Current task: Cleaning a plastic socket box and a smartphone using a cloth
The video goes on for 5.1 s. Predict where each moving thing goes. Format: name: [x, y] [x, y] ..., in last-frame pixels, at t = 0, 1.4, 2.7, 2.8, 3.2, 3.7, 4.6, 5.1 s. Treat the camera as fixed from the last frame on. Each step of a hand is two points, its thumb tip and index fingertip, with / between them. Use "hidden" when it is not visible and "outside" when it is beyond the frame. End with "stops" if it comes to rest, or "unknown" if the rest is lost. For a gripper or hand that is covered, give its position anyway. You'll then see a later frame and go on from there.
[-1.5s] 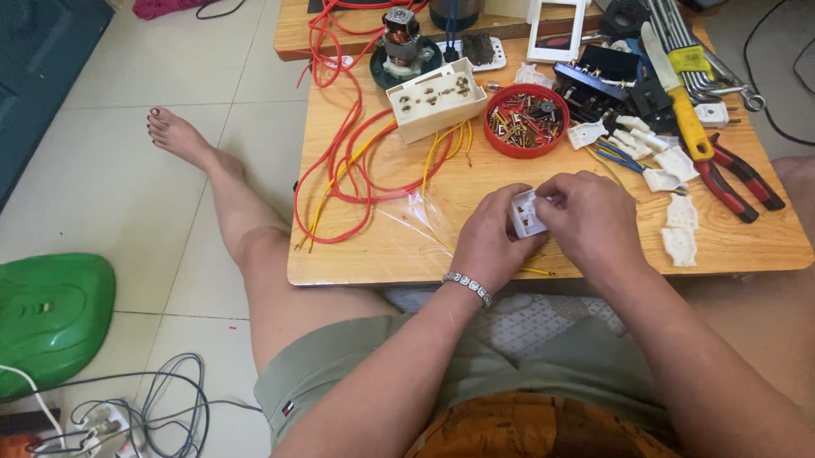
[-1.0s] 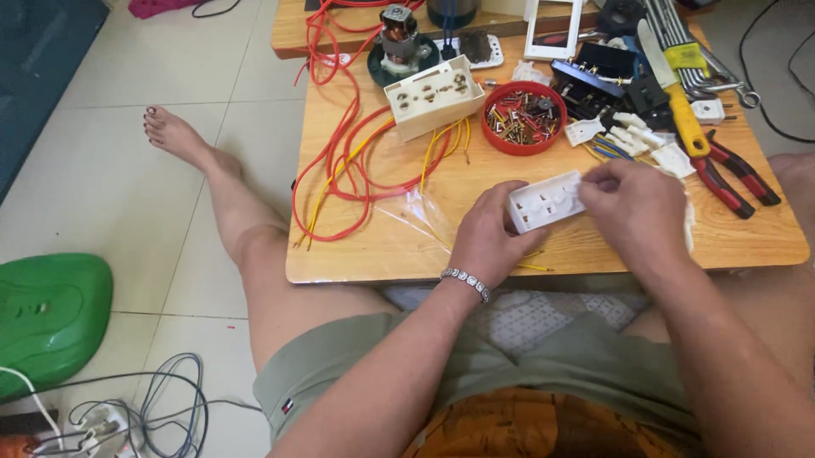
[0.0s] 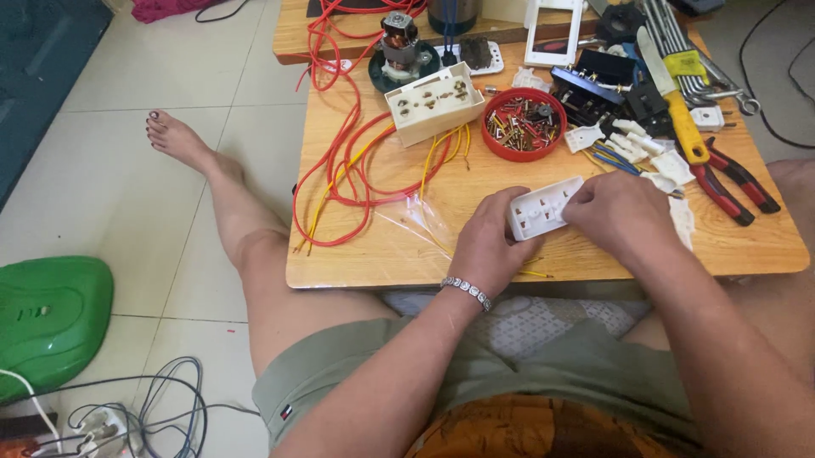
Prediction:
white plastic socket cover: [545, 209] [542, 205] [559, 191] [559, 191] [553, 191] [557, 195] [554, 195] [547, 194]
small white cleaning cloth: [559, 216] [564, 188] hidden hidden [559, 232] [558, 236] [563, 227] [564, 225]
left hand: [532, 241]/[522, 195] [557, 237]/[523, 186] [553, 237]/[540, 177] [554, 237]/[542, 178] [550, 238]/[536, 178] [551, 240]/[540, 180] [551, 241]/[536, 181] [553, 240]/[533, 160]
right hand: [574, 216]/[582, 215] [563, 199]/[573, 189] [559, 224]/[554, 218] [561, 223]/[555, 218] [552, 226]/[552, 224] [558, 228]/[558, 220] [556, 215]/[550, 223] [558, 214]/[562, 199]

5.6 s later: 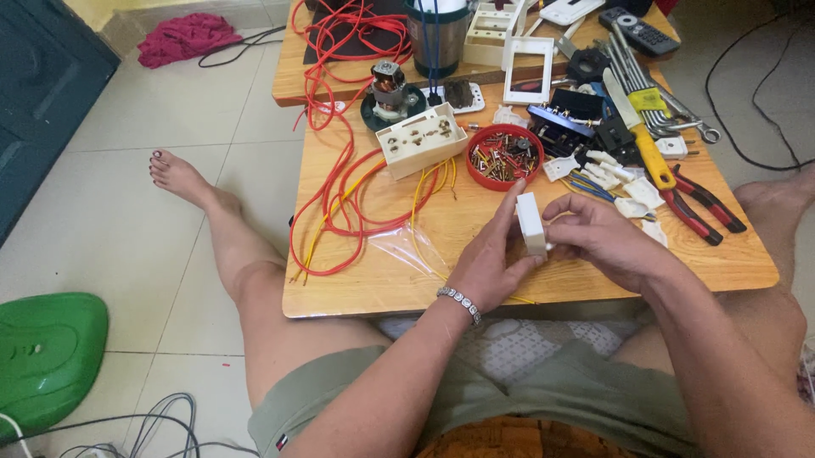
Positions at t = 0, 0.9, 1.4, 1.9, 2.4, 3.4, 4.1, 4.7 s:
white plastic socket cover: [531, 224] [538, 222] [509, 227] [506, 230] [513, 236] [507, 235] [529, 228] [519, 231]
small white cleaning cloth: [549, 246] [555, 244] [517, 232] [513, 241] [510, 223] [504, 216] [546, 209] [531, 215]
left hand: [541, 265]/[518, 180] [533, 263]/[523, 197] [541, 256]/[491, 174] [540, 262]/[509, 205] [536, 261]/[509, 216] [530, 257]/[507, 214] stops
right hand: [539, 234]/[542, 216] [562, 234]/[553, 222] [523, 235]/[530, 222] [519, 243]/[511, 230] [504, 232]/[513, 217] [506, 228]/[515, 220] [553, 221]/[557, 210] [523, 221]/[539, 215]

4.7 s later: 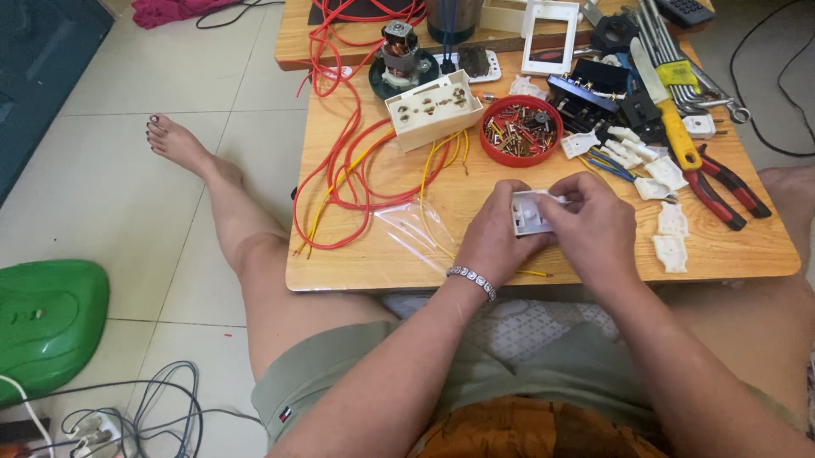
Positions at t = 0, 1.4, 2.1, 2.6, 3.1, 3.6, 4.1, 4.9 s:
white plastic socket cover: [535, 214] [540, 212] [544, 212] [552, 217] [550, 212] [548, 212] [533, 210] [537, 219]
small white cleaning cloth: [548, 197] [551, 199] [567, 203] [569, 209] [565, 213] [544, 216] [541, 219] [536, 225]
right hand: [539, 203]/[556, 198] [558, 206]/[565, 201] [571, 203]/[577, 202] [583, 212]/[601, 222] [570, 210]/[573, 215] [557, 226]/[562, 219] [532, 234]/[533, 231] [553, 230]/[553, 231]

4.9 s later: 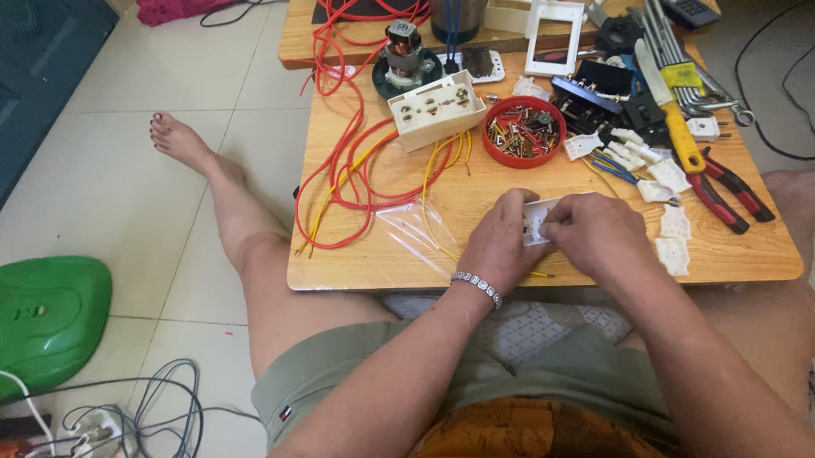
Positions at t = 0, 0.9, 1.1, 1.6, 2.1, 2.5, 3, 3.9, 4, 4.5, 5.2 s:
white plastic socket cover: [540, 220] [485, 156] [447, 160] [426, 171] stops
small white cleaning cloth: [539, 226] [583, 194] [584, 198] [595, 172] [613, 109] [628, 105] [596, 238] [598, 214] [590, 207] [592, 211] [555, 235]
black socket base with brass contacts: [587, 95] [587, 95] [587, 95] [587, 95] [574, 83] [586, 84] [543, 217] [551, 219] stops
left hand: [545, 244]/[532, 199] [495, 185]/[453, 141] [458, 186]/[418, 147] [530, 209]/[528, 171] [534, 203]/[527, 177] [540, 210]/[534, 184] [550, 220]/[510, 170] [547, 250]/[514, 212] [546, 245]/[513, 209] [540, 252]/[517, 210] [538, 254]/[519, 207]
right hand: [555, 232]/[555, 233] [587, 187]/[600, 182] [587, 193]/[585, 173] [596, 158]/[601, 145] [603, 106]/[608, 89] [620, 101]/[623, 96] [588, 237]/[584, 218] [610, 210]/[609, 203] [603, 208]/[601, 204] [595, 217]/[606, 213] [560, 245]/[569, 237]

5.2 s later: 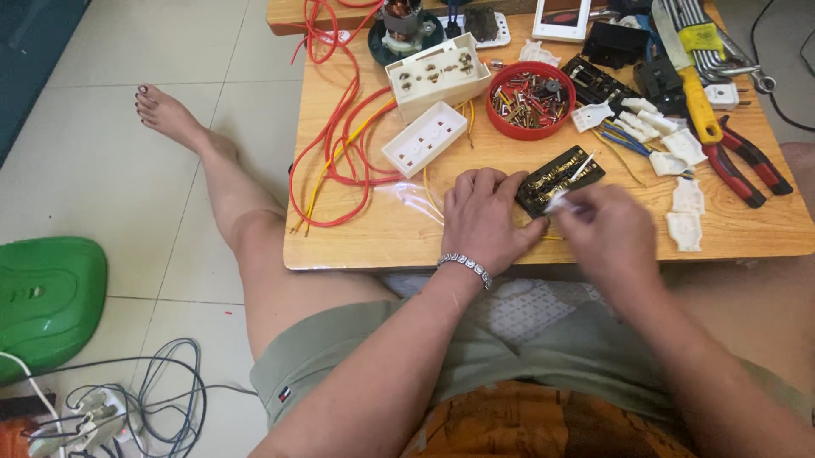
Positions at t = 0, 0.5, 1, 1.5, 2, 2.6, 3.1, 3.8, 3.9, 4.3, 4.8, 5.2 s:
small white cleaning cloth: [559, 202] [599, 180] [604, 173] [592, 183] [590, 179] [598, 185] [595, 184] [551, 210] [574, 195] [567, 197] [548, 209] [559, 202]
right hand: [564, 213]/[573, 204] [607, 188]/[608, 175] [610, 181]/[617, 166] [595, 195]/[599, 193] [599, 185]/[607, 181] [592, 185]/[600, 181] [593, 188]/[601, 183] [554, 220]/[560, 210] [579, 200]/[586, 198] [576, 199]/[584, 197] [557, 215]/[562, 214] [567, 207]/[569, 203]

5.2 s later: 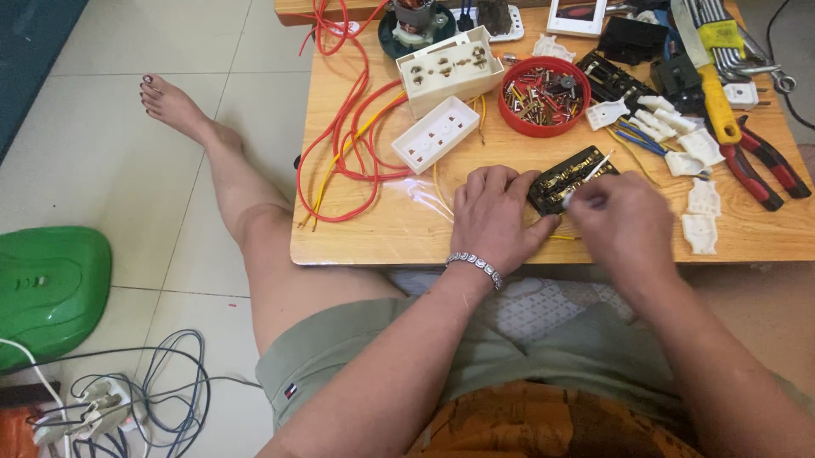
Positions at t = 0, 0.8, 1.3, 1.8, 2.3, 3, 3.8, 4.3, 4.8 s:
small white cleaning cloth: [569, 201] [562, 201] [574, 198] [621, 173] [571, 204] [575, 203] [580, 199] [554, 170] [545, 157]
black socket base with brass contacts: [572, 181] [567, 181] [567, 182] [570, 174] [543, 180] [542, 184] [550, 193] stops
left hand: [551, 222]/[535, 176] [550, 219]/[532, 175] [547, 217]/[528, 170] [530, 200]/[522, 157] [567, 212]/[542, 149] [562, 213]/[543, 161] [567, 233]/[526, 149] [566, 235]/[536, 155] [565, 234]/[539, 155]
right hand: [577, 206]/[579, 202] [570, 207]/[571, 203] [580, 206]/[588, 202] [628, 175]/[629, 170] [575, 209]/[578, 200] [582, 209]/[584, 201] [587, 206]/[587, 199] [562, 179]/[560, 168] [549, 164]/[548, 154]

